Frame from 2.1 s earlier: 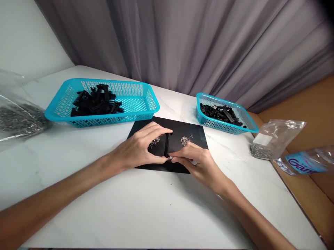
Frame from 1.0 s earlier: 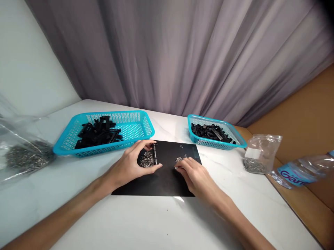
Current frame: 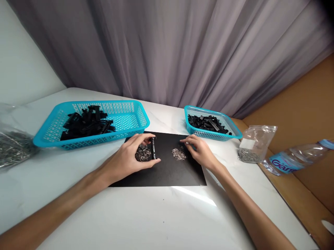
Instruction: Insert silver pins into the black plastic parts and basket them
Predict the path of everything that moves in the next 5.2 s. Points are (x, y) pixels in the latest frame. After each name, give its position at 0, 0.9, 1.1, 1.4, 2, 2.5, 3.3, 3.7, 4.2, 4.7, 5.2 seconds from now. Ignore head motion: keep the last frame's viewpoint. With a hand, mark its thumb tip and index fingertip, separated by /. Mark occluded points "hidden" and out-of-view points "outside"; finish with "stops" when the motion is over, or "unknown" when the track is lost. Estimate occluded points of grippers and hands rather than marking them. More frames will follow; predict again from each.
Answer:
black plastic part: (153, 149) (161, 147) (162, 150) (162, 150) (163, 158) (164, 160) (163, 165) stops
left hand: (158, 159)/(155, 138) (163, 154)/(165, 142) (166, 157)/(168, 159) (166, 164)/(167, 165) (166, 170)/(166, 148) (163, 170)/(168, 145) (164, 172)/(169, 150) (164, 172)/(168, 153) (164, 173)/(168, 156) (167, 178)/(169, 153) (165, 174)/(168, 155)
right hand: (188, 145)/(180, 143) (178, 159)/(173, 158) (174, 161)/(172, 156) (173, 163)/(174, 150) (175, 163)/(173, 165) (170, 176)/(168, 177) (168, 180)/(165, 181) (167, 177)/(167, 181) (164, 177)/(166, 181) (175, 177)/(168, 176) (172, 181)/(164, 181)

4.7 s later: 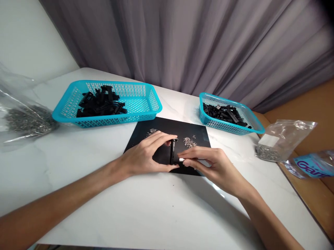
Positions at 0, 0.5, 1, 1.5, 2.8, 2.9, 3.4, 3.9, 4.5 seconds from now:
black plastic part: (173, 151) (171, 151) (172, 151) (183, 128) hidden hidden hidden hidden hidden
black plastic part: hidden hidden hidden hidden (95, 61) (115, 73) (165, 126) (170, 136) (172, 145)
left hand: (176, 164)/(180, 138) (173, 160)/(179, 140) (174, 159)/(178, 140) (175, 149)/(168, 120) (104, 64)/(87, 55) (126, 71)/(115, 65) (172, 126)/(171, 123) (176, 140)/(177, 127) (179, 161)/(178, 137)
right hand: (186, 163)/(178, 161) (182, 166)/(173, 166) (184, 161)/(177, 163) (186, 136)/(186, 137) (199, 138)/(188, 133) (196, 139)/(187, 134) (201, 132)/(196, 133) (195, 139)/(191, 140) (188, 141)/(187, 142)

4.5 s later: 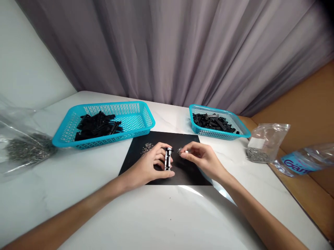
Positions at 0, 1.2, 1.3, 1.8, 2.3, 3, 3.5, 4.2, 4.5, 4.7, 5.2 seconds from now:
black plastic part: (168, 159) (170, 161) (170, 160) (171, 162) (172, 163) (172, 164) (170, 164) (172, 168) (171, 165) stops
left hand: (175, 174)/(173, 151) (179, 177)/(174, 152) (178, 178)/(174, 152) (179, 181)/(175, 152) (179, 180)/(175, 152) (179, 180)/(174, 153) (177, 176)/(175, 152) (176, 180)/(177, 159) (177, 180)/(175, 156) stops
right hand: (181, 154)/(182, 155) (182, 156)/(179, 158) (182, 155)/(180, 154) (181, 152)/(180, 152) (175, 154)/(174, 154) (178, 155)/(175, 156) (177, 157)/(169, 156) (174, 156)/(178, 157) (182, 152)/(180, 148) (187, 153)/(183, 151) (181, 158)/(173, 158)

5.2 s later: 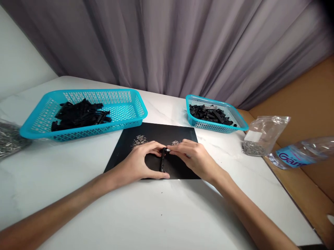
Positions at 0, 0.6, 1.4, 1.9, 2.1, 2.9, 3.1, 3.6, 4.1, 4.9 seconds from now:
black plastic part: (163, 160) (165, 161) (128, 116) (137, 125) (139, 128) (146, 137) (152, 149) (153, 150) (155, 152) (158, 154)
left hand: (170, 178)/(169, 152) (170, 177)/(170, 153) (142, 119)/(137, 112) (151, 133)/(143, 120) (153, 136)/(144, 123) (158, 150)/(151, 128) (160, 164)/(158, 135) (159, 161)/(160, 136) (158, 164)/(161, 140) (162, 165)/(162, 141)
right hand: (174, 152)/(166, 152) (173, 153)/(166, 154) (165, 155)/(158, 147) (145, 176)/(140, 157) (148, 173)/(144, 163) (159, 159)/(157, 161) (161, 158)/(159, 161) (159, 161)/(157, 164) (160, 168)/(156, 171) (161, 167)/(161, 167)

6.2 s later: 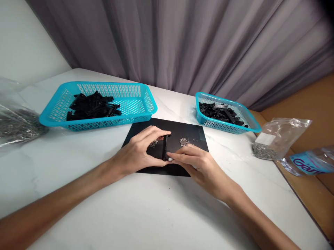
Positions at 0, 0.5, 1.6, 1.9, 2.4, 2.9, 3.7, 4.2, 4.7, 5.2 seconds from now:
black plastic part: hidden hidden hidden hidden hidden hidden (80, 92) (155, 147) (159, 146) (160, 136)
left hand: (168, 156)/(172, 136) (167, 157)/(172, 136) (171, 160)/(170, 132) (172, 160)/(174, 133) (91, 100)/(88, 97) (96, 110)/(92, 112) (89, 94)/(82, 93) (167, 143)/(166, 131) (164, 133)/(170, 135) (165, 135)/(167, 140)
right hand: (178, 162)/(165, 158) (177, 163)/(164, 159) (184, 148)/(181, 151) (164, 149)/(166, 154) (226, 111)/(225, 110) (149, 174)/(146, 157) (167, 157)/(163, 159) (175, 147)/(172, 148) (176, 145)/(176, 147) (175, 146)/(175, 149)

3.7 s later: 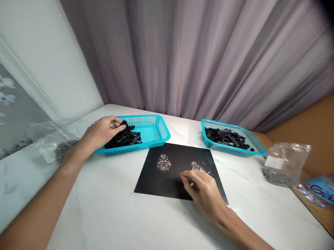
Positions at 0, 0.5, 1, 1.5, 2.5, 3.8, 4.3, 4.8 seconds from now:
black plastic part: (121, 125) (174, 169) (178, 168) (178, 159) (183, 170) (183, 174) (182, 170) (184, 171)
left hand: (127, 126)/(122, 125) (185, 165)/(182, 153) (182, 156)/(186, 158) (183, 158)/(184, 162) (188, 181)/(181, 171) (182, 182)/(189, 163) (184, 183)/(186, 158) (185, 182)/(190, 159)
right hand: (185, 178)/(181, 180) (190, 168)/(188, 170) (192, 166)/(191, 168) (192, 168)/(191, 170) (192, 171)/(191, 174) (184, 186)/(186, 188) (200, 178)/(189, 173) (191, 188)/(188, 186)

